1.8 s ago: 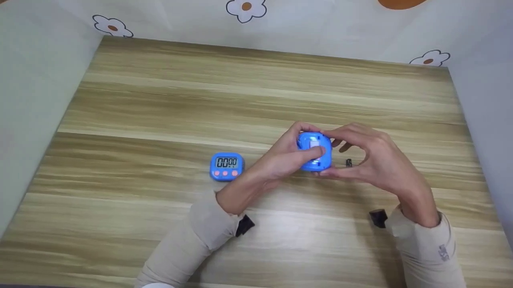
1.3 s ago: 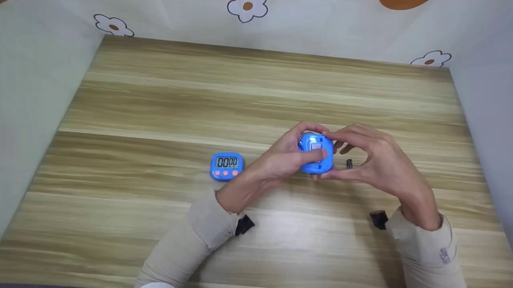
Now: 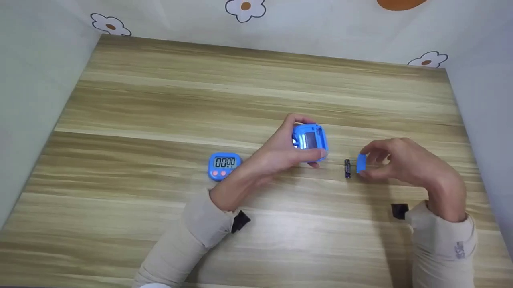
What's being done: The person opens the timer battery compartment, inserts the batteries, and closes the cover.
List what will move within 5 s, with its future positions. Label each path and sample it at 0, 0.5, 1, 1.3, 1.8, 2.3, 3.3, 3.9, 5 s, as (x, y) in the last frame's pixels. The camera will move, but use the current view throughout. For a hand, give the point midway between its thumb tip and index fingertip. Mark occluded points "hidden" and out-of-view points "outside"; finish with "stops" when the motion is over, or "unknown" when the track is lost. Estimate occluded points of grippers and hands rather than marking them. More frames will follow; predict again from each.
blue digital timer: (310, 143) (312, 147) (312, 149) (313, 150) (314, 153) (314, 153) (315, 151) (314, 152) (319, 149)
small black battery: (348, 168) (348, 168) (348, 165) (339, 150) (328, 155) (327, 156) (327, 148) (327, 148) (332, 150)
left hand: (317, 140) (319, 143) (319, 144) (318, 143) (320, 146) (321, 147) (323, 147) (322, 146) (321, 154)
right hand: (356, 168) (361, 170) (345, 170) (335, 156) (325, 163) (325, 163) (323, 158) (325, 157) (360, 167)

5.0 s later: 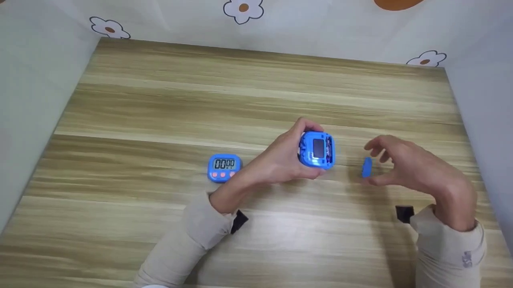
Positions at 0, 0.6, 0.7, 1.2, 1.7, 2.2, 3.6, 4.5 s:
blue battery cover: (366, 167) (366, 167) (366, 167) (365, 162) (337, 158) (335, 156) (336, 144) (333, 155)
right hand: (359, 167) (364, 173) (364, 171) (360, 166) (334, 163) (332, 162) (340, 147) (338, 151)

